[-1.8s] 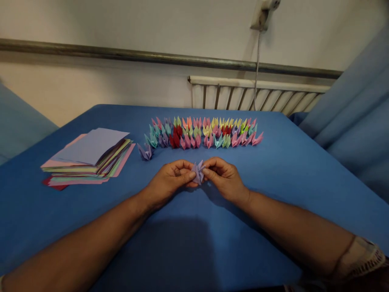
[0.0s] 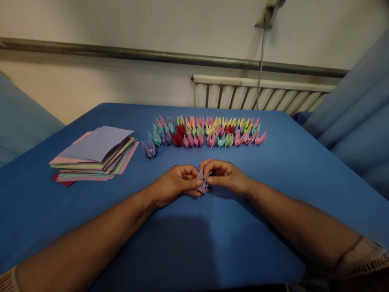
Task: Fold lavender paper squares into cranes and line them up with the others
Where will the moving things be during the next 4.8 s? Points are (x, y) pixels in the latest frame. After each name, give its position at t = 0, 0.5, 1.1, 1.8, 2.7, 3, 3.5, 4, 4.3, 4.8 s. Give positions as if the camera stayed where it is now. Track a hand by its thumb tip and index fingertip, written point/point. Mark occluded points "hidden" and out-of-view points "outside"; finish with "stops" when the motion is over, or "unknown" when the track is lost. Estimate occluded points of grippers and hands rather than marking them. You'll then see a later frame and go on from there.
lavender paper crane: (202, 182) (204, 182) (202, 180) (202, 173) stops
left hand: (207, 184)/(200, 183) (208, 184)/(205, 180) (208, 183)/(205, 185) (203, 178)/(204, 179) (207, 180)/(206, 178) (206, 178)/(203, 174) (206, 176)/(199, 174) stops
right hand: (209, 183)/(206, 180) (209, 182)/(208, 182) (207, 180)/(205, 179) (204, 175)/(205, 175) (210, 168)/(210, 174) (204, 174)/(206, 174) (206, 172)/(206, 177) (206, 170)/(208, 173) stops

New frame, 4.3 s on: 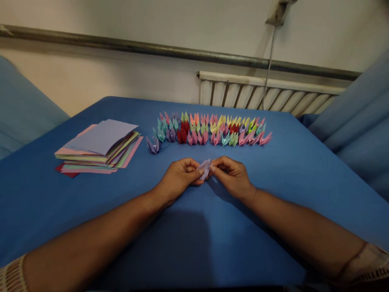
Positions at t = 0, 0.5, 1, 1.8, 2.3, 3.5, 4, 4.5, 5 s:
lavender paper crane: (205, 169) (206, 170) (204, 171) (208, 182) (207, 180) (207, 178) (204, 170) (201, 167) (202, 166)
left hand: (209, 172)/(200, 171) (208, 174)/(200, 172) (206, 174)/(200, 171) (212, 185)/(207, 187) (213, 183)/(204, 175) (211, 181)/(207, 173) (211, 175)/(201, 172) (207, 172)/(203, 168) (207, 171)/(202, 167)
right hand: (210, 168)/(211, 171) (211, 168)/(214, 171) (213, 168)/(211, 164) (211, 173)/(211, 175) (207, 177)/(208, 178) (212, 169)/(205, 174) (205, 172)/(210, 176) (205, 172)/(209, 176) (205, 175)/(211, 182)

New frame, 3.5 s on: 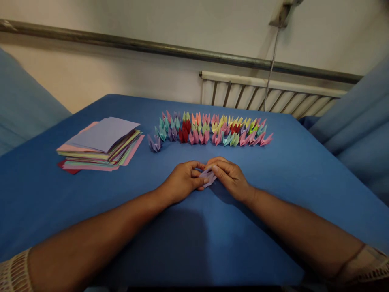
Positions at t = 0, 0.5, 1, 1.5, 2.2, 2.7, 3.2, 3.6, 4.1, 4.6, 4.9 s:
lavender paper crane: (208, 178) (205, 170) (202, 166) (203, 166) (201, 166) (204, 172) stops
left hand: (211, 181)/(208, 172) (212, 175)/(202, 171) (208, 171)/(204, 167) (208, 170)/(203, 167) (208, 167)/(201, 166) (212, 173)/(207, 171) (212, 173)/(209, 172) (213, 176)/(211, 177) (212, 172)/(210, 176) (211, 172)/(208, 174) (212, 173)/(206, 174)
right hand: (213, 168)/(206, 173) (206, 172)/(211, 175) (206, 171)/(210, 175) (206, 174)/(211, 182) (206, 175)/(210, 183) (211, 170)/(209, 171) (212, 175)/(206, 167) (212, 176)/(206, 169) (212, 175)/(205, 171) (213, 172)/(210, 174) (212, 173)/(209, 174)

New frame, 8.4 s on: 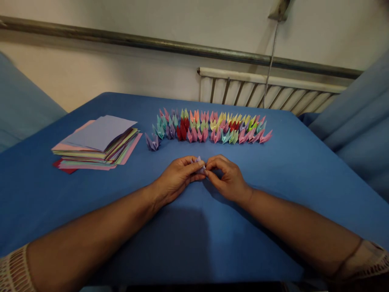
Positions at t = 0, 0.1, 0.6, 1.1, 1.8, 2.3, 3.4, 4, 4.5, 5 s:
left hand: (207, 164)/(203, 166) (206, 162)/(204, 165) (207, 165)/(203, 166) (205, 161)/(204, 163) (205, 163)/(202, 166) (208, 168)/(206, 163) (204, 166)/(197, 164) (205, 169)/(202, 158) (204, 170)/(205, 167) (198, 172)/(201, 172)
right hand: (209, 172)/(206, 173) (209, 172)/(207, 173) (209, 172)/(207, 173) (210, 171)/(208, 172) (208, 172)/(207, 174) (210, 165)/(211, 166) (208, 167)/(212, 161) (212, 165)/(210, 166) (209, 170)/(207, 173) (209, 172)/(206, 173)

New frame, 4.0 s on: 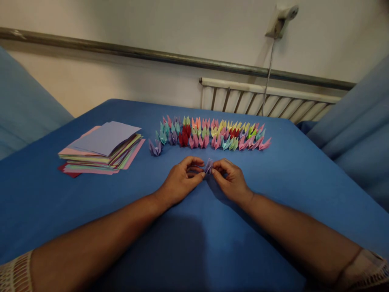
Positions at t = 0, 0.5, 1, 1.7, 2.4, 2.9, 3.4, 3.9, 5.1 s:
lavender paper crane: (208, 167) (207, 173) (205, 175) (206, 175) (204, 176) (203, 176) (203, 176) (203, 176) (199, 190)
left hand: (207, 174)/(204, 164) (206, 175)/(207, 172) (200, 177)/(203, 178) (202, 178)/(204, 178) (194, 178)/(194, 178) (192, 178)/(191, 178) (192, 179)/(191, 181) (193, 180)/(194, 183) (205, 175)/(205, 177)
right hand: (213, 171)/(211, 172) (210, 176)/(209, 178) (211, 178)/(208, 179) (211, 178)/(211, 181) (212, 177)/(212, 178) (211, 177)/(212, 179) (212, 177)/(212, 179) (213, 177)/(212, 179) (206, 188)/(201, 191)

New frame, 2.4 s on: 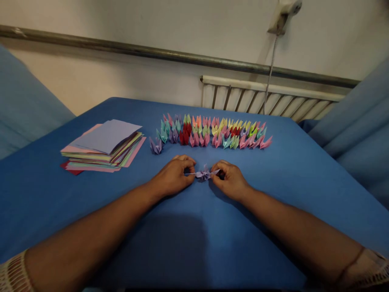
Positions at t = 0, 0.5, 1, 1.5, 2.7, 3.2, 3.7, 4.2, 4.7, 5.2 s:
lavender paper crane: (205, 174) (203, 174) (203, 174) (204, 174) (199, 188) (201, 181) (199, 184) (205, 173) stops
left hand: (194, 176)/(194, 176) (193, 176)/(191, 176) (192, 177)/(191, 179) (193, 178)/(194, 180) (206, 172)/(205, 175) (200, 161)/(206, 162) (205, 169)/(202, 175) (196, 155)/(199, 153) (203, 176)/(202, 176) (205, 183)/(199, 183)
right hand: (213, 175)/(212, 176) (212, 175)/(213, 177) (212, 175)/(213, 177) (213, 175)/(212, 177) (206, 186)/(202, 188) (209, 183)/(203, 184) (207, 185)/(202, 186) (213, 175)/(211, 177) (210, 176)/(215, 180) (210, 176)/(214, 180)

